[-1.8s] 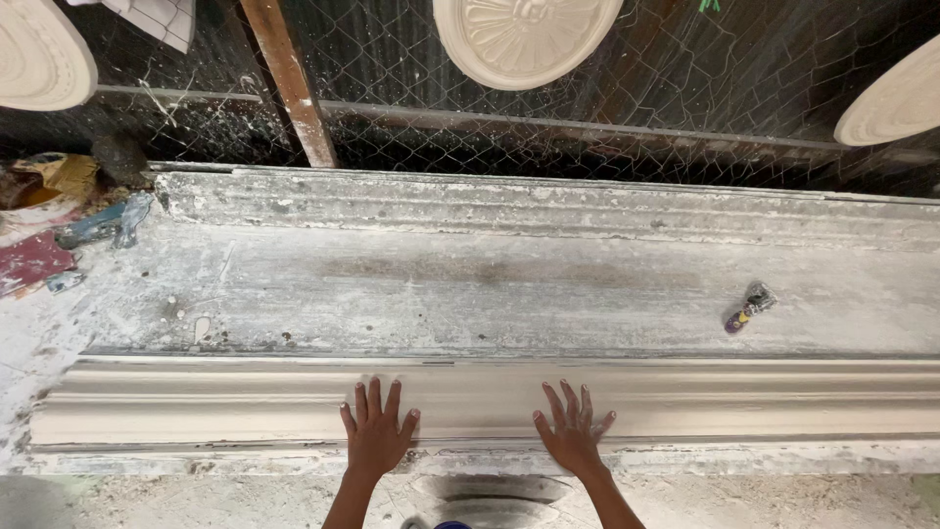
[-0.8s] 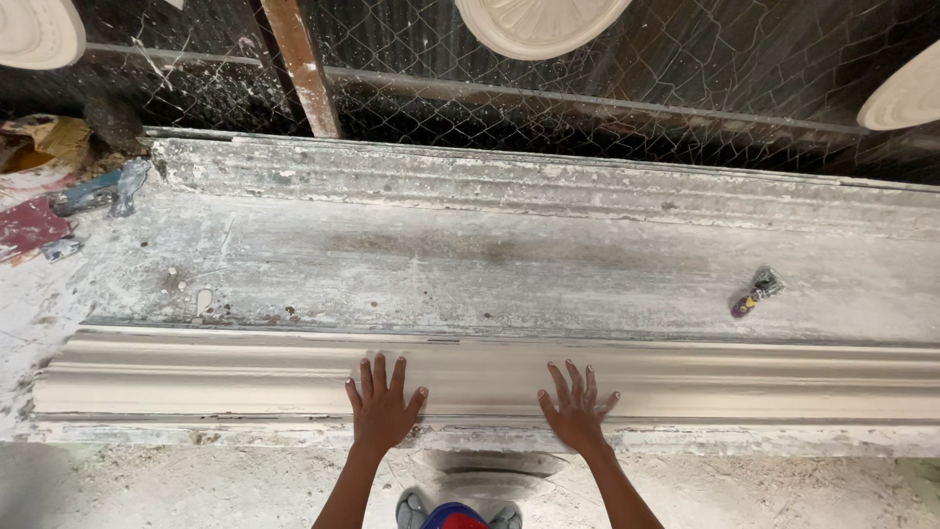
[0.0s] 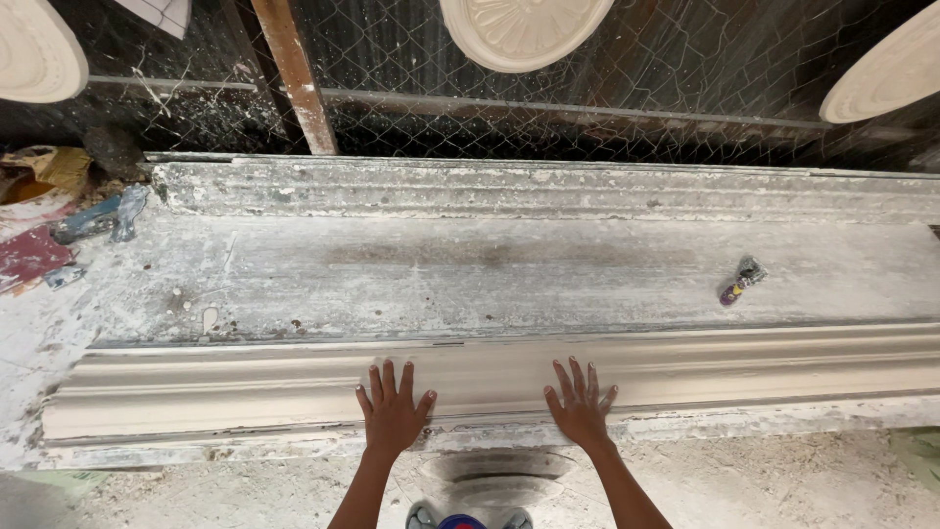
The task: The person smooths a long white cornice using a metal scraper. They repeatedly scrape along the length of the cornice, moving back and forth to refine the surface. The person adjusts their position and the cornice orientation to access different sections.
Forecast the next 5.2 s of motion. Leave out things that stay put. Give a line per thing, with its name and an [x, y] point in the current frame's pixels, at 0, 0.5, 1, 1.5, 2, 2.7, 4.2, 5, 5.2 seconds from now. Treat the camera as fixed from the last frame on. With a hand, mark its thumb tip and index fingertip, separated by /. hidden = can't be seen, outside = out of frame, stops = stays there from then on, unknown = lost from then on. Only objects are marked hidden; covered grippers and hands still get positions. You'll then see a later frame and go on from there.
metal scraper with purple and yellow handle: [740, 281] [740, 281] [740, 281] [739, 290] [714, 359] [427, 471] [76, 367] [45, 462] [47, 477]
left hand: [431, 394]/[406, 364] [426, 381]/[406, 353] [508, 382]/[492, 347] [626, 405]/[608, 372] [635, 403]/[625, 370] [410, 500]/[419, 486] [61, 368]/[79, 356] [6, 479]/[25, 461] [7, 497]/[26, 474]
right hand: [546, 390]/[555, 362] [544, 400]/[556, 370] [617, 383]/[619, 364] [716, 307]/[732, 288] [740, 395]/[729, 389] outside [237, 392]/[283, 373] [72, 430]/[87, 421] [100, 424]/[109, 412]

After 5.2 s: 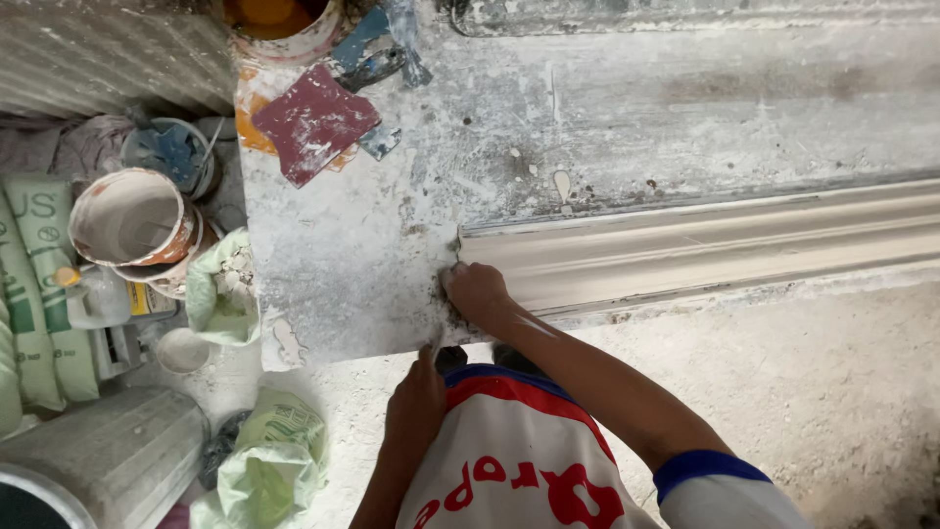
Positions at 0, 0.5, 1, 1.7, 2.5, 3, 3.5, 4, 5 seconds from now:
metal scraper with purple and yellow handle: [433, 348] [473, 347] [462, 338] [458, 335] [458, 329] [461, 334] [455, 321] [454, 333] [458, 334]
left hand: [437, 374]/[425, 349] [476, 370]/[465, 347] [471, 375]/[459, 354] [468, 373]/[454, 351] [471, 361]/[462, 351] [468, 365]/[456, 355] [469, 354]/[461, 338] [465, 360]/[454, 344] [465, 365]/[454, 346]
right hand: [457, 290]/[454, 276] [458, 286]/[461, 266] [456, 289]/[456, 282] [453, 287]/[444, 284] [457, 294]/[446, 289] [461, 298]/[447, 290] [461, 298]/[447, 286] [461, 300]/[447, 289] [472, 302]/[459, 272]

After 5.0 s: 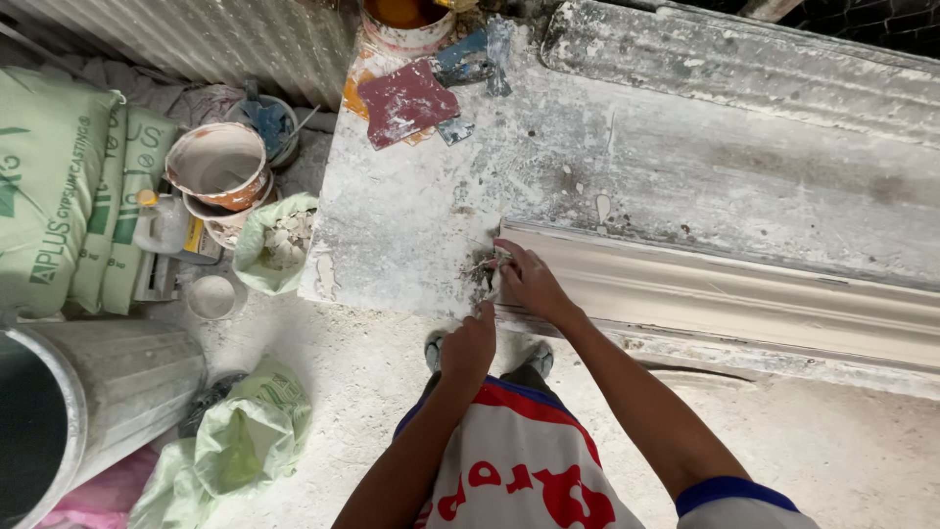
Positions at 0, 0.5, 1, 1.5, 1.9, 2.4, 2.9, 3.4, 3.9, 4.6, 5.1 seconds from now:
right hand: [505, 268]/[500, 239] [498, 295]/[506, 246] [495, 292]/[507, 246] stops

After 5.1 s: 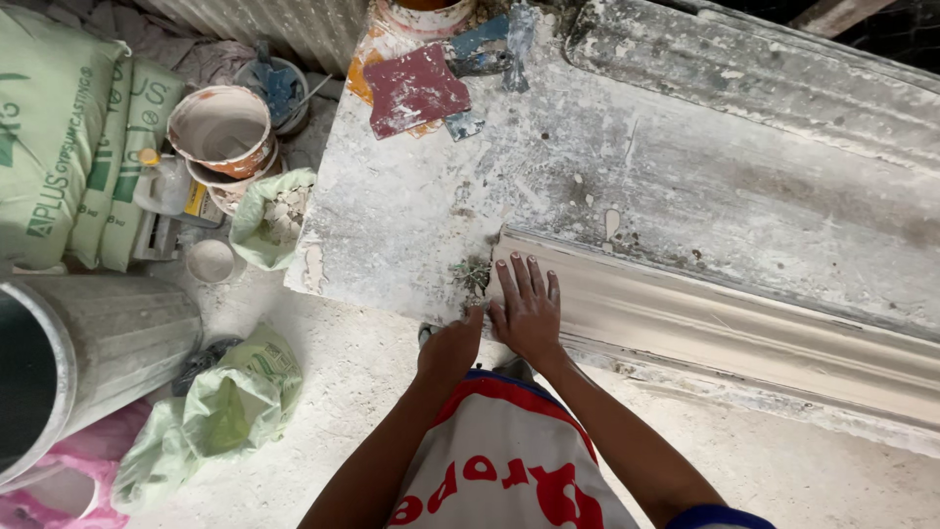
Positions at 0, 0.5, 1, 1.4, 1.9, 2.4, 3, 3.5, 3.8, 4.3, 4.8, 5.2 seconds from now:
metal scraper with purple and yellow handle: [470, 304] [472, 300] [471, 303] [472, 309] [474, 300] [473, 310] [476, 299] [474, 309] [476, 302] [473, 307] [473, 298] [437, 334]
left hand: [474, 330]/[472, 312] [471, 331]/[472, 312] [472, 335]/[465, 318] [474, 331]/[473, 312] [482, 321]/[486, 308] [477, 328]/[474, 311] [475, 330]/[477, 310] [476, 328]/[472, 314] [481, 321]/[482, 308] [476, 329]/[475, 310] [480, 320]/[484, 305] [442, 343]/[435, 337]
right hand: [495, 299]/[504, 261] [490, 300]/[504, 261] [488, 304]/[504, 264] [496, 302]/[504, 263] [495, 300]/[505, 265] [496, 304]/[502, 266] [492, 305]/[505, 266] [495, 303]/[502, 266] [494, 302]/[503, 266] [496, 306]/[504, 265] [490, 304]/[503, 265] [471, 307]/[482, 298]

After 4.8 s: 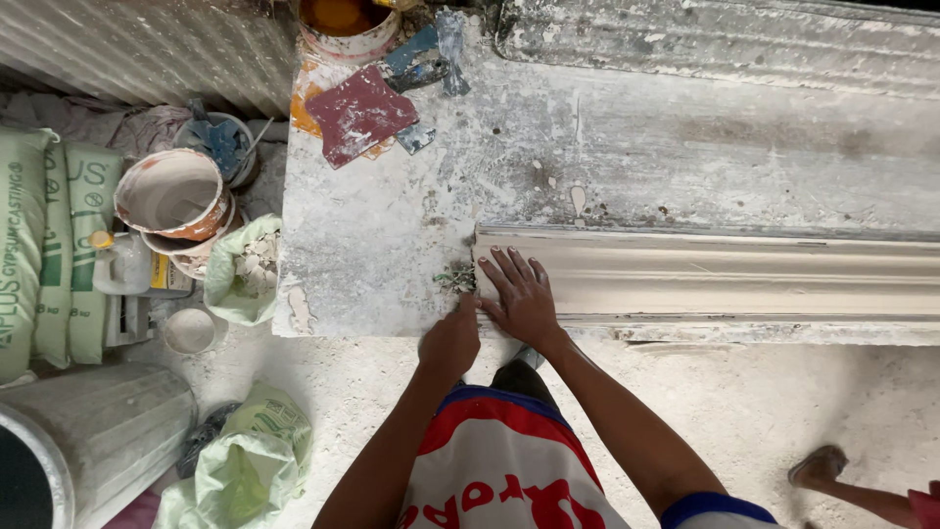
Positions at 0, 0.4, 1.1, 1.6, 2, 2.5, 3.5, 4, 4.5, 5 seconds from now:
metal scraper with purple and yellow handle: [461, 300] [434, 342] [456, 307] [465, 303] stops
left hand: [472, 319]/[473, 304] [440, 350]/[433, 345] [453, 330]/[451, 311] [454, 323]/[455, 305] [454, 325]/[454, 311] [460, 320]/[459, 307] [462, 312]/[460, 299] [464, 314]/[458, 299] [471, 314]/[467, 298] [465, 316]/[460, 303]
right hand: [479, 302]/[484, 261] [461, 308]/[470, 298] [485, 278]/[485, 285] [488, 284]/[495, 292] [490, 282]/[497, 289] [490, 282]/[498, 284] [483, 262]/[485, 257] stops

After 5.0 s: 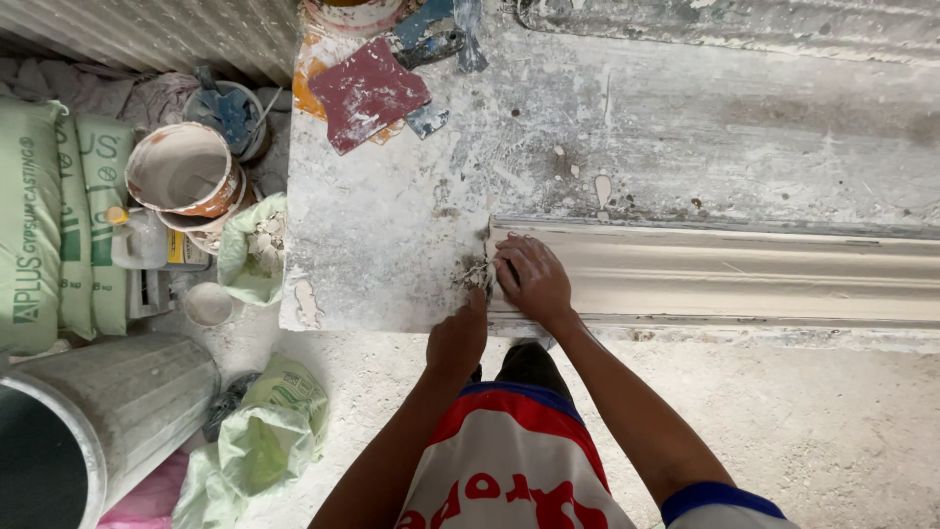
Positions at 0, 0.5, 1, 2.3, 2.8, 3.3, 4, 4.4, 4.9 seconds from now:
left hand: [478, 312]/[472, 297] [483, 309]/[481, 301] [474, 319]/[464, 292] [479, 315]/[466, 296] [477, 310]/[474, 297] [479, 300]/[470, 274] [470, 320]/[461, 309] [463, 318]/[456, 297] [463, 316]/[462, 292]
right hand: [498, 260]/[502, 257] [497, 259]/[500, 253] [497, 263]/[502, 259] [497, 266]/[501, 261] [501, 259]/[503, 256] [499, 262]/[502, 258] [495, 278]/[503, 279] stops

